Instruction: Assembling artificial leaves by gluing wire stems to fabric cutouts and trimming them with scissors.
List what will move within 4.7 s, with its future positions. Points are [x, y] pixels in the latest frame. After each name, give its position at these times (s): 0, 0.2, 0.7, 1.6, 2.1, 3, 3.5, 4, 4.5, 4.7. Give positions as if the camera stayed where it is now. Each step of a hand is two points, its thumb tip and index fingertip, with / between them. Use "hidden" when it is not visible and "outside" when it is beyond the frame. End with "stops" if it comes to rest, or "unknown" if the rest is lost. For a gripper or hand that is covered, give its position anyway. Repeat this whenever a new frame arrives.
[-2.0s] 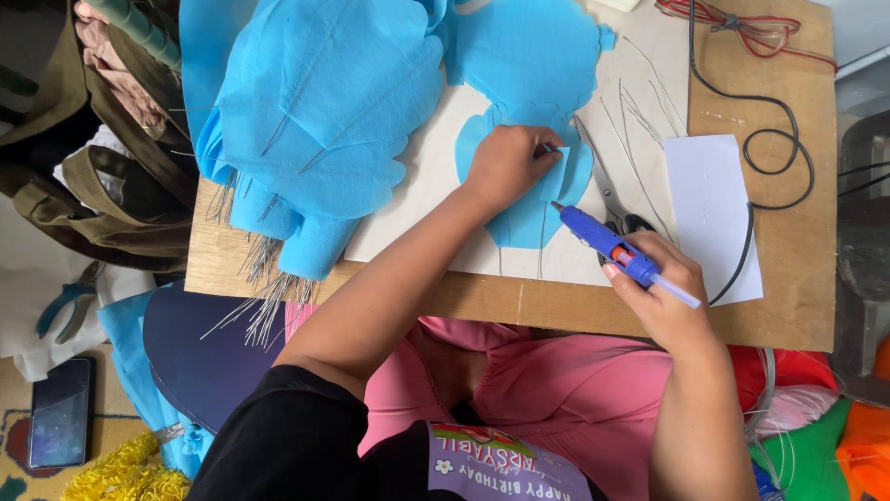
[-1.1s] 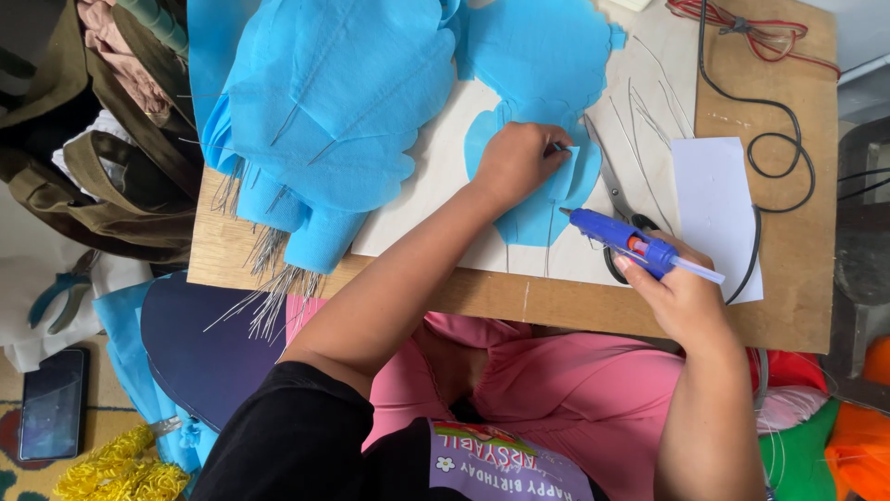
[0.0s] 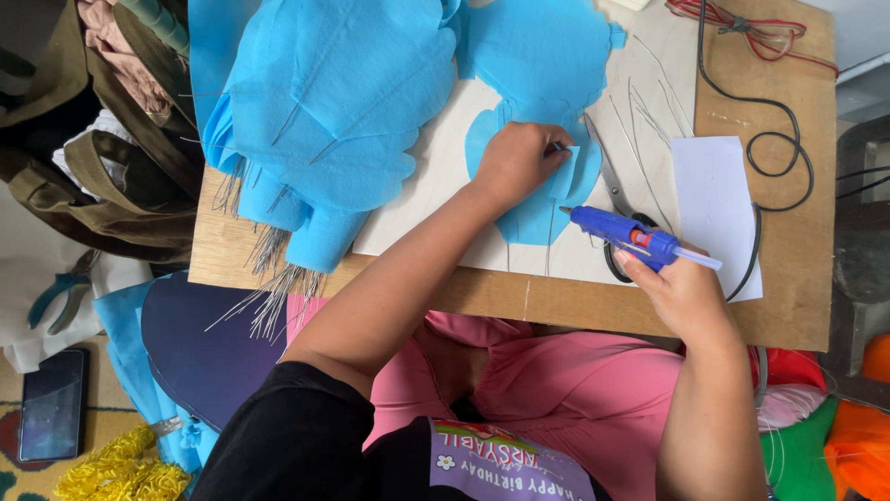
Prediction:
right hand: [623, 261]/[633, 259] [620, 262]/[636, 267] [624, 261]/[632, 256] [636, 263]/[650, 266] [616, 263]/[634, 259] [611, 260]/[622, 254] [618, 265]/[634, 262] [609, 264]/[624, 263] [618, 271]/[635, 271] [615, 273]/[629, 269]

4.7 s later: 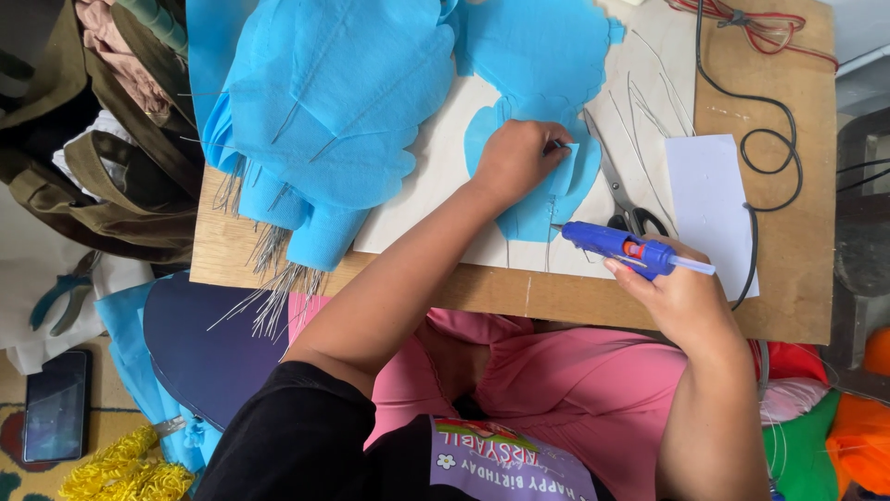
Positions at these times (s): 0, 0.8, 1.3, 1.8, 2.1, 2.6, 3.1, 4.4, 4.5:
blue hot glue gun: [623, 248] [625, 251] [621, 255] [610, 256] [630, 256] [633, 274] [726, 273] [744, 274] [744, 274]
left hand: [556, 155]/[564, 144] [556, 155]/[564, 144] [556, 155]/[564, 143] [555, 155]/[563, 144] [554, 155]/[563, 143] [559, 154]/[566, 142] [568, 158]/[575, 147] [542, 168]/[579, 169] [545, 165]/[581, 166]
right hand: [615, 269]/[629, 265] [617, 275]/[634, 275] [615, 276]/[634, 278] [606, 280]/[620, 273] [620, 279]/[640, 275] [654, 304]/[651, 269] [735, 309]/[759, 258] [584, 228]/[576, 229] [599, 226]/[581, 216]

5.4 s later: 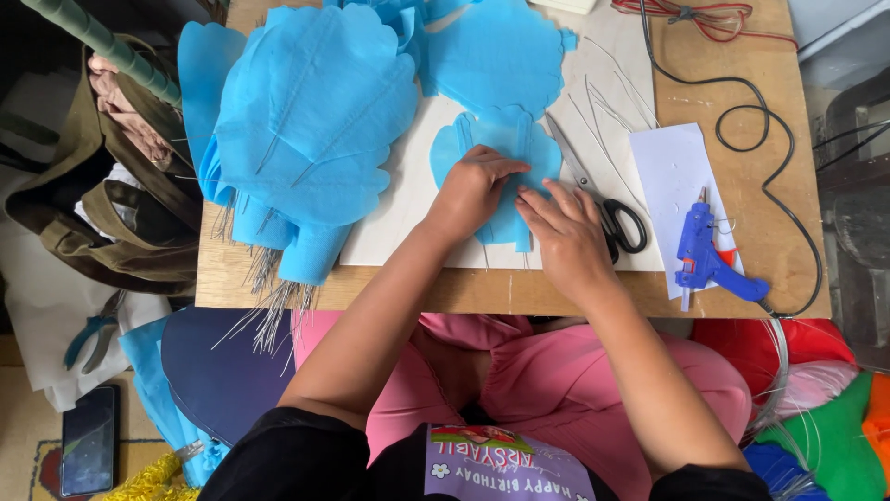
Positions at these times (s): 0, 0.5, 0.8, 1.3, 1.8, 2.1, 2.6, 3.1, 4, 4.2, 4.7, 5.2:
blue fabric leaf with two wire stems: [499, 177] [499, 177] [499, 177] [499, 177] [499, 177] [499, 177] [499, 177] [499, 177] [496, 202] stops
narrow blue fabric strip: [523, 184] [523, 184] [523, 184] [523, 184] [523, 184] [523, 184] [523, 184] [523, 184] [529, 201] [533, 220] [537, 211] [537, 211]
left hand: [504, 176]/[527, 168] [504, 178]/[528, 167] [506, 184]/[526, 168] [519, 195]/[528, 173] [520, 205]/[528, 175] [496, 176]/[530, 172] [493, 171]/[531, 169] [495, 175]/[529, 172] [533, 287]/[535, 216] [527, 251]/[516, 179] stops
right hand: [540, 224]/[517, 199] [543, 231]/[523, 203] [542, 242]/[521, 212] [554, 258]/[532, 225] [545, 265]/[521, 234] [544, 252]/[516, 209] [555, 252]/[527, 195] [553, 295]/[536, 230] [604, 207]/[597, 199] [534, 180]/[521, 176] [543, 165]/[525, 147] [515, 161]/[521, 161]

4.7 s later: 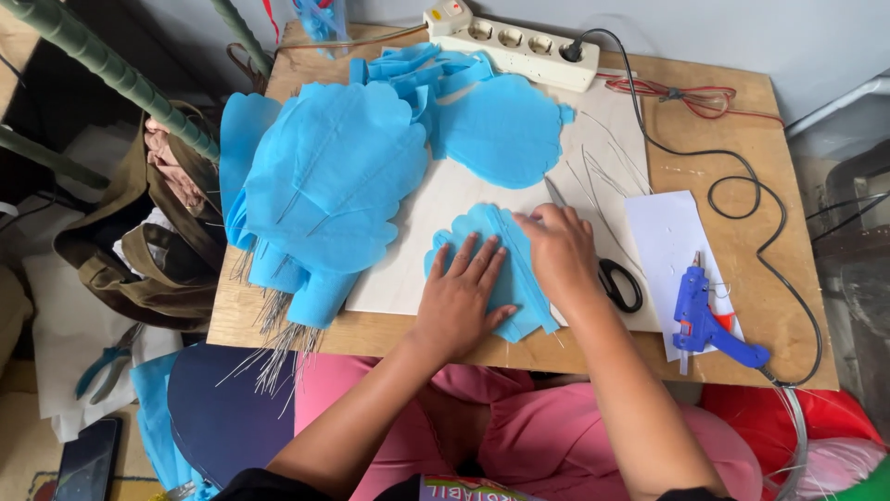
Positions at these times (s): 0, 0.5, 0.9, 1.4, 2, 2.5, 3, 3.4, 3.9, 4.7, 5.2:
black-handled scissors: [599, 264] [599, 264] [599, 264] [599, 264] [599, 264] [599, 264] [599, 264] [599, 264] [599, 264] [594, 245] [588, 274]
blue fabric leaf with two wire stems: [491, 270] [491, 270] [491, 270] [491, 270] [515, 337] [553, 321] [529, 304] [511, 311] [533, 400] [520, 389] [523, 406]
narrow blue fabric strip: [521, 273] [521, 273] [521, 273] [520, 265] [550, 344] [587, 316] [549, 294] [529, 300] [566, 397] [539, 387] [541, 404]
left hand: [516, 308]/[502, 249] [519, 313]/[501, 247] [520, 313]/[501, 247] [503, 367]/[547, 300] [557, 421]/[568, 390] [577, 265]/[579, 236] [534, 245]/[533, 245] [501, 246]/[494, 243] [555, 364]/[550, 353] [531, 359]/[521, 345] [535, 372]/[526, 359]
right hand: [533, 235]/[516, 219] [508, 230]/[513, 231] [530, 223]/[528, 217] [634, 259]/[631, 256] [620, 303]/[620, 298] [578, 327]/[599, 351] [672, 281]/[666, 296] [828, 360]/[820, 392] [562, 389]/[574, 394] [596, 297]/[619, 270] [599, 333]/[615, 287]

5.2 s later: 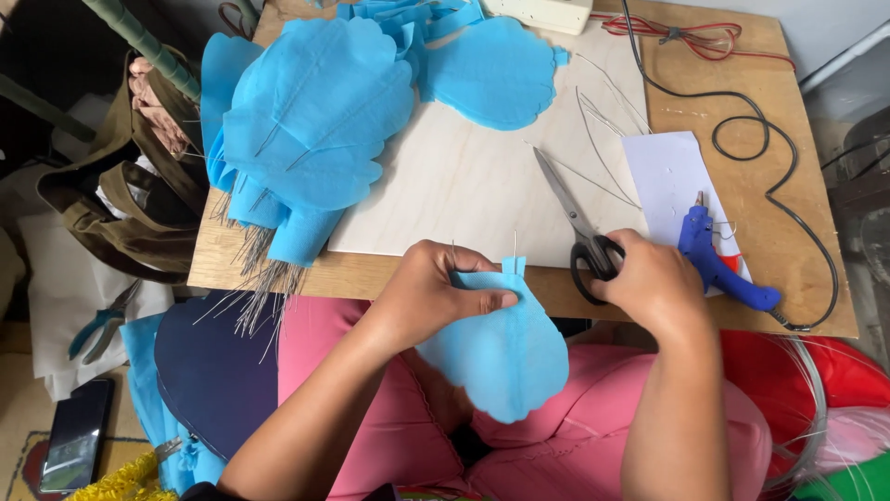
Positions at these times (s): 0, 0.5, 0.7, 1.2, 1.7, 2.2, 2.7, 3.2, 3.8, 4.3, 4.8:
black-handled scissors: [581, 227] [633, 222] [612, 214] [657, 228] [662, 321] [670, 325] [653, 337] [648, 338] [648, 333] [639, 330] [634, 329]
blue fabric leaf with two wire stems: [498, 345] [493, 340] [492, 320] [510, 299] [494, 291] [499, 298] [484, 304] [490, 304] [502, 297] [498, 299] [501, 291]
narrow blue fabric strip: [515, 337] [522, 330] [517, 314] [528, 293] [525, 285] [518, 292] [512, 297] [517, 297] [526, 291] stops
thin wire stem: hidden hidden [551, 119] [653, 158] stops
left hand: [511, 306]/[503, 295] [529, 310]/[518, 294] [517, 297]/[512, 285] [523, 245]/[525, 236] [529, 255]/[518, 243] [512, 270]/[507, 258] [510, 276]/[501, 264] [514, 275]/[508, 261] [520, 274]/[515, 258] [529, 279]/[523, 263] [528, 271]/[519, 255]
right hand: [592, 289]/[612, 244] [565, 291]/[587, 234] [577, 249]/[591, 240] [646, 269]/[632, 245] [700, 385]/[643, 345] [689, 384]/[655, 346] [676, 393]/[639, 361] [675, 390]/[639, 364] [681, 373]/[637, 368] [667, 370]/[629, 360] [665, 367]/[623, 357]

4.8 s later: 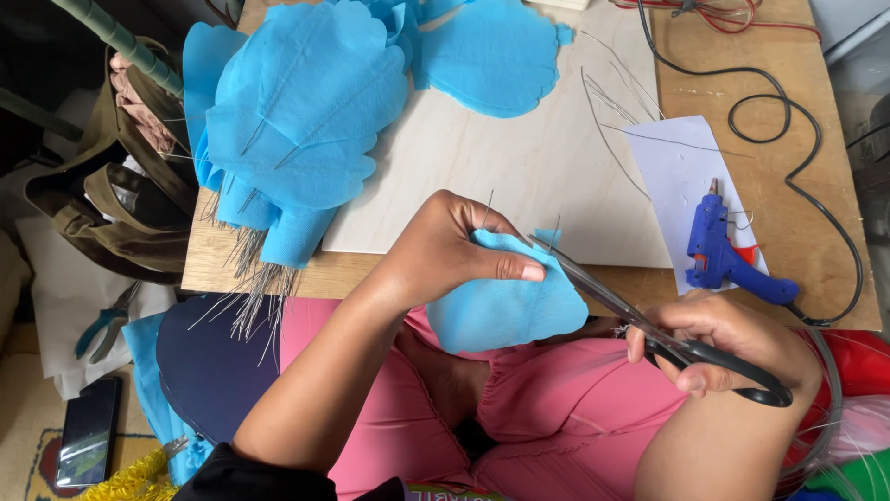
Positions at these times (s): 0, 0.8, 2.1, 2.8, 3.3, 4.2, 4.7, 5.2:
black-handled scissors: [652, 331] [654, 331] [662, 331] [668, 340] [670, 337] [666, 337] stops
blue fabric leaf with two wire stems: [506, 296] [483, 298] [496, 259] [486, 279] [487, 279] [489, 281] [487, 278] [478, 289]
narrow blue fabric strip: [534, 292] [517, 295] [541, 265] [539, 276] [541, 263] [544, 265] [538, 267] [530, 280]
left hand: [535, 275]/[525, 257] [530, 281]/[526, 258] [518, 283]/[508, 260] [513, 291]/[512, 265] [525, 281]/[522, 256] [529, 284]/[522, 257] [527, 278]/[525, 251] [520, 283]/[523, 255]
right hand: [688, 378]/[641, 362] [677, 392]/[648, 362] [710, 400]/[659, 370] [694, 395]/[660, 360] [686, 388]/[662, 360] [667, 384]/[653, 353] [670, 384]/[651, 349] [679, 398]/[648, 351]

